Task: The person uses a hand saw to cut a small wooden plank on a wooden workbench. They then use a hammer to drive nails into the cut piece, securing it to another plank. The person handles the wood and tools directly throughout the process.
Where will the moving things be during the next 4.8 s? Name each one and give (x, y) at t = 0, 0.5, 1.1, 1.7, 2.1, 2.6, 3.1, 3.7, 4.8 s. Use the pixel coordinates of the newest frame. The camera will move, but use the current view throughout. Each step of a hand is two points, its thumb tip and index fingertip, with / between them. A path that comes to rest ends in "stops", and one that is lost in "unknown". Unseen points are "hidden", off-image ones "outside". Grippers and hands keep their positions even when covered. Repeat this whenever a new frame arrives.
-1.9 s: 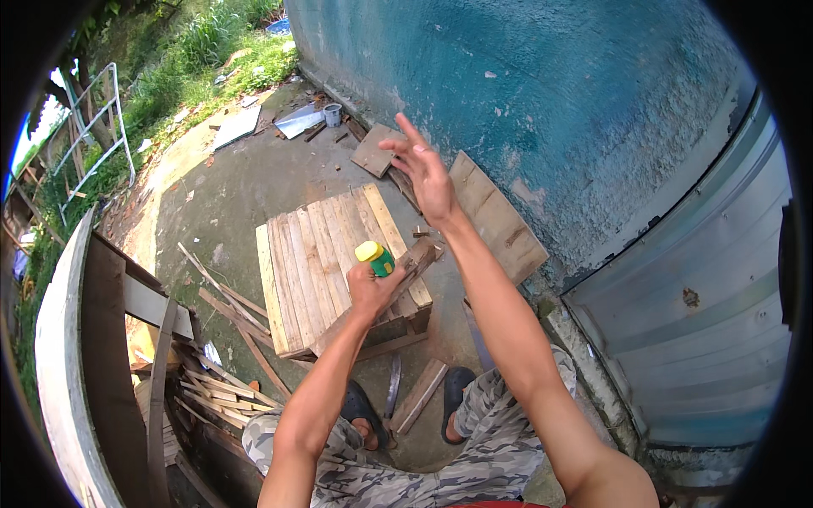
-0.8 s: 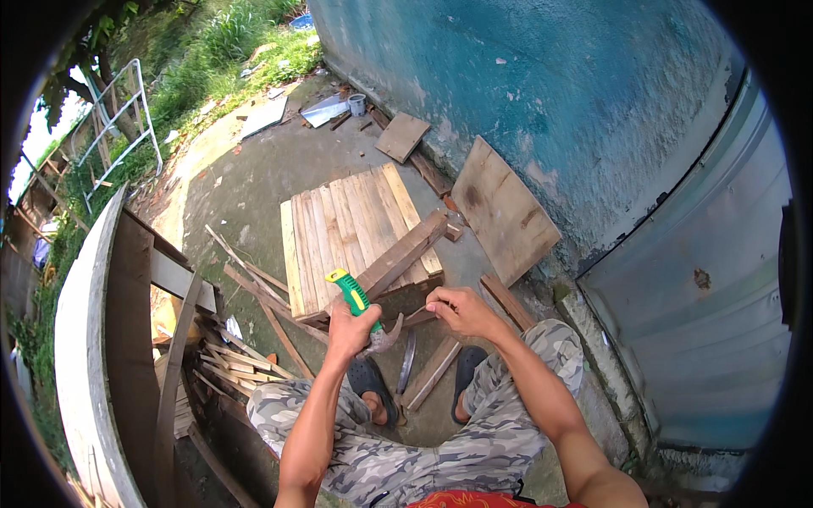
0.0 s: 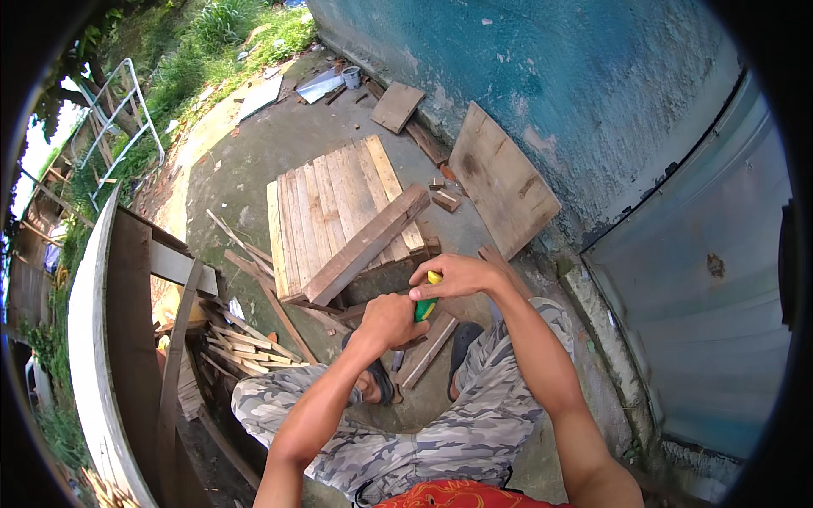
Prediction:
claw hammer with green and yellow handle: (423, 310) (483, 245) (470, 195) (393, 196) (362, 184) (370, 205) (379, 182) (375, 203) (459, 287)
brown wooden plank with whitish patches: (368, 244) (370, 241) (360, 224) (356, 233) (358, 232) (360, 230) (362, 228) (355, 232) (304, 298)
left hand: (423, 329)/(403, 321) (404, 224)/(384, 201) (374, 230)/(348, 208) (366, 252)/(341, 224) (367, 251)/(344, 223) (369, 250)/(346, 222) (368, 251)/(347, 223) (370, 249)/(346, 221) (286, 284)/(318, 282)
right hand: (410, 289)/(417, 279) (474, 237)/(488, 246) (462, 214)/(458, 221) (416, 213)/(423, 201) (397, 198)/(405, 185) (401, 208)/(412, 196) (411, 198)/(419, 182) (404, 207)/(416, 196) (466, 292)/(472, 296)

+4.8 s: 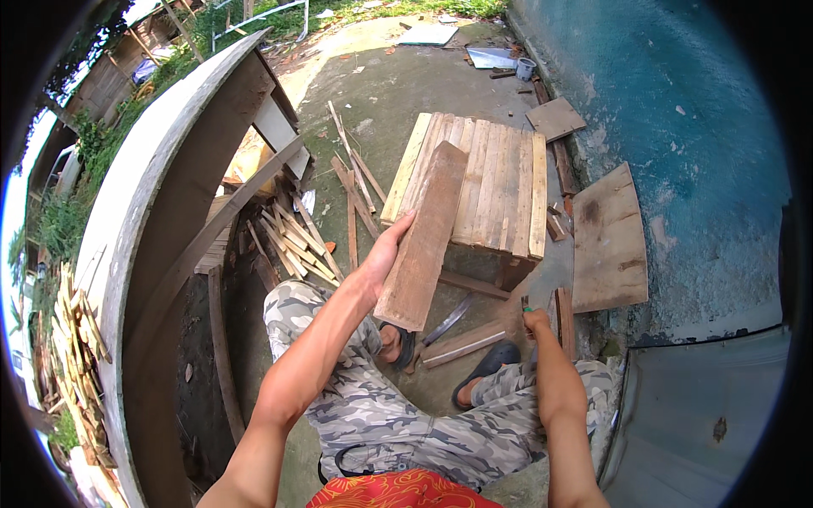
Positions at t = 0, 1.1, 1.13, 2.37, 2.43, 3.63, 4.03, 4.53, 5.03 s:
claw hammer with green and yellow handle: (527, 309) (549, 334) (549, 334) (549, 334) (549, 334) (549, 334) (549, 334) (541, 346) (537, 346)
brown wooden plank with whitish patches: (424, 235) (431, 247) (429, 250) (447, 260) (447, 261) (428, 196) stops
wooden plank with white stripe: (464, 344) (460, 348) (462, 346) (532, 323) (528, 323) (517, 274) (476, 252) (467, 250) (463, 245)
left hand: (412, 212)/(438, 228) (431, 261)/(432, 258) (432, 264)/(431, 262) (429, 251)/(452, 269) (431, 253)/(451, 270) (482, 239)/(467, 218) (463, 227)/(488, 248) (450, 218)/(488, 249) (441, 217)/(470, 239)
right hand: (523, 315)/(525, 322) (487, 336)/(489, 342) (478, 338)/(478, 349) (523, 334)/(578, 304) (512, 337)/(567, 302) (511, 270)/(531, 258) (544, 259)/(546, 250) (543, 356)/(553, 347) (539, 343)/(540, 340)

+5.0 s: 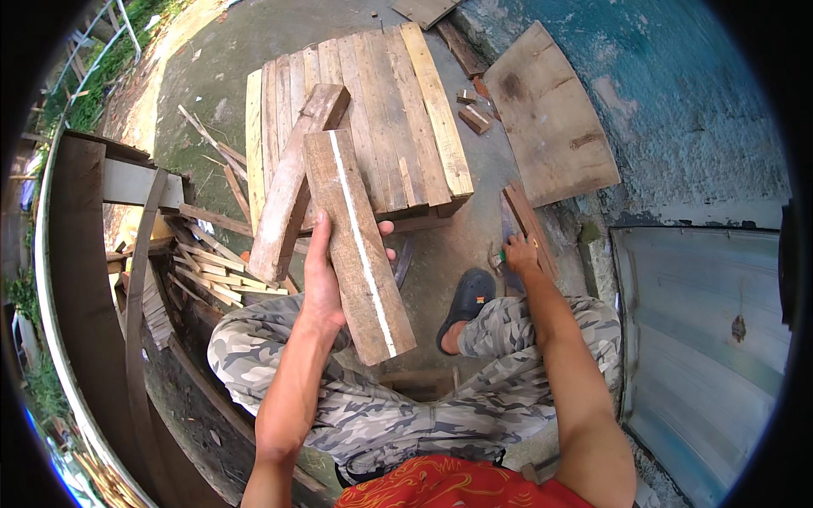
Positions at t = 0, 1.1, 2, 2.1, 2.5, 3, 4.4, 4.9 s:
claw hammer with green and yellow handle: (507, 253) (505, 249) (561, 251) (524, 276) (445, 263) (469, 261) (459, 108) (448, 108)
wooden plank with white stripe: (357, 244) (326, 225) (380, 271) (384, 281) (381, 296) (386, 298) (386, 161) (388, 172)
left hand: (315, 210)/(369, 210) (282, 213)/(346, 185) (387, 302)/(398, 239) (390, 305)/(407, 251) (395, 310)/(415, 273) (391, 306)/(415, 270) (428, 167)/(409, 111) (433, 171)/(414, 118)
right hand: (508, 250)/(507, 245) (502, 260)/(509, 265) (505, 262)/(558, 211) (493, 284)/(541, 221) (473, 282)/(478, 222) (487, 284)/(494, 214) (476, 128)/(472, 105) (464, 119)/(459, 92)

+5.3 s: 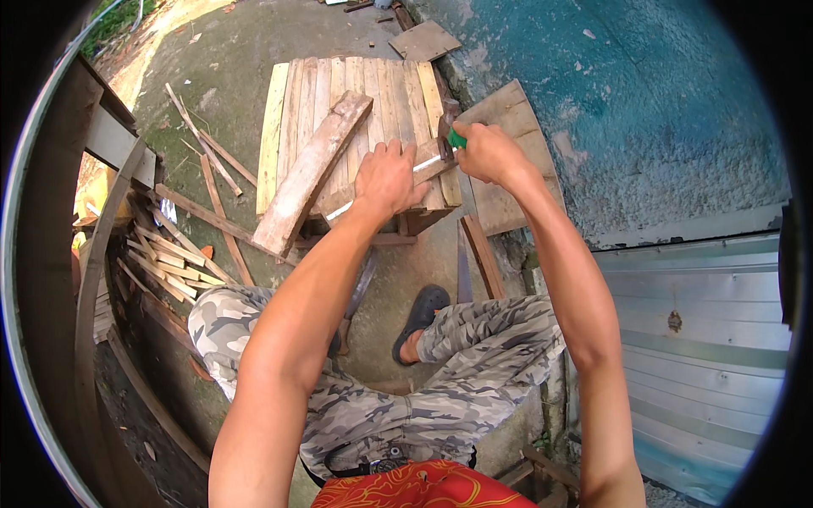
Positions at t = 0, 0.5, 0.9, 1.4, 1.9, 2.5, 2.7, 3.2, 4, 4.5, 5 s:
claw hammer with green and yellow handle: (457, 137) (460, 144) (463, 151) (468, 162) (456, 148) (497, 258) (514, 231) (483, 177) (472, 170) (475, 164) (480, 152)
wooden plank with white stripe: (385, 180) (389, 183) (390, 186) (390, 186) (390, 185) (384, 160) (385, 166) (385, 170) stops
left hand: (422, 185)/(408, 151) (425, 190)/(416, 149) (426, 194)/(419, 152) (426, 194)/(420, 152) (423, 193)/(416, 150) (410, 169)/(395, 132) (409, 178)/(399, 139) (404, 187)/(384, 144) stops
right hand: (466, 149)/(455, 125) (472, 159)/(459, 137) (478, 167)/(467, 144) (467, 189)/(476, 152) (471, 160)/(466, 154) (493, 269)/(505, 241) (504, 243)/(519, 221) (485, 172)/(481, 160) (466, 173)/(465, 159) (475, 164)/(475, 150) (474, 158)/(472, 143)

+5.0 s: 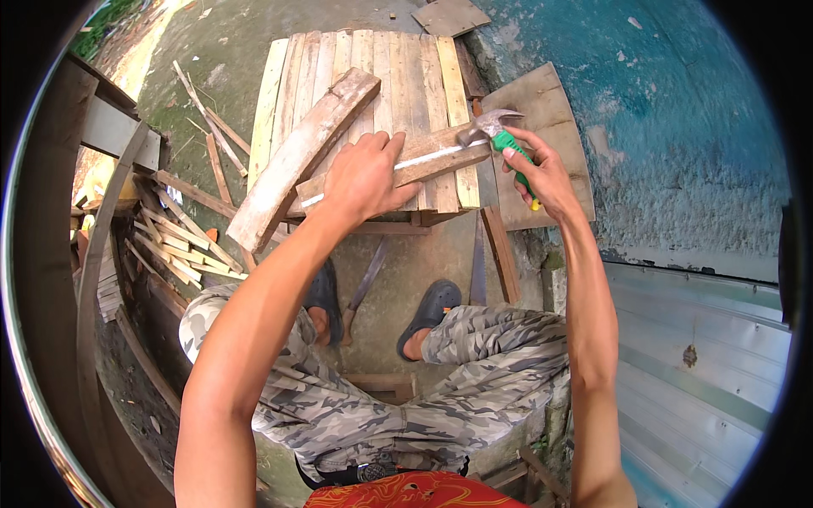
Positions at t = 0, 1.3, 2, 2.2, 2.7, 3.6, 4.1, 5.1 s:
claw hammer with green and yellow handle: (507, 146) (471, 139) (470, 131) (461, 136) (455, 143) (467, 151) (514, 231) (507, 256)
wooden plank with white stripe: (393, 165) (392, 167) (396, 172) (394, 173) (381, 172) (392, 171) (406, 174) (406, 174)
left hand: (413, 186)/(399, 134) (413, 186)/(399, 133) (415, 189)/(394, 145) (417, 188)/(396, 140) (409, 187)/(387, 144) (420, 179)/(406, 140) (453, 191)/(449, 182) (453, 224)/(449, 226)
right hand: (499, 154)/(498, 134) (463, 135)/(491, 153) (454, 130)/(481, 130) (459, 137)/(468, 121) (465, 153)/(450, 134) (482, 156)/(468, 137) (544, 225)/(514, 187) (497, 262)/(510, 238)

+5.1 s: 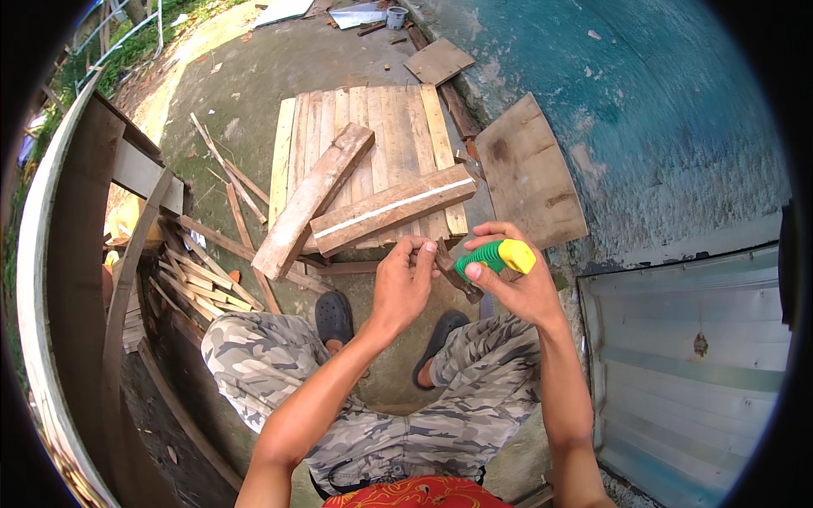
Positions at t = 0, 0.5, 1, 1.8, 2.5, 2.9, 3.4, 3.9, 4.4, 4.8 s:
claw hammer with green and yellow handle: (478, 263) (481, 192) (450, 178) (430, 184) (490, 176) (477, 177) (437, 171) (433, 171) (444, 171) (440, 170)
wooden plank with white stripe: (394, 208) (390, 206) (384, 211) (376, 217) (390, 205) (385, 199) (378, 205) stops
left hand: (434, 243)/(433, 247) (402, 231)/(385, 182) (393, 231)/(373, 195) (386, 236)/(366, 199) (388, 228)/(368, 189) stops
right hand: (469, 268)/(480, 248) (493, 142)/(485, 155) (479, 135)/(480, 155) (446, 141)/(448, 156) (488, 135)/(491, 152) (512, 144)/(511, 161) (471, 138)/(468, 152) (457, 133)/(455, 150) (479, 145)/(475, 159) (479, 139)/(470, 154)

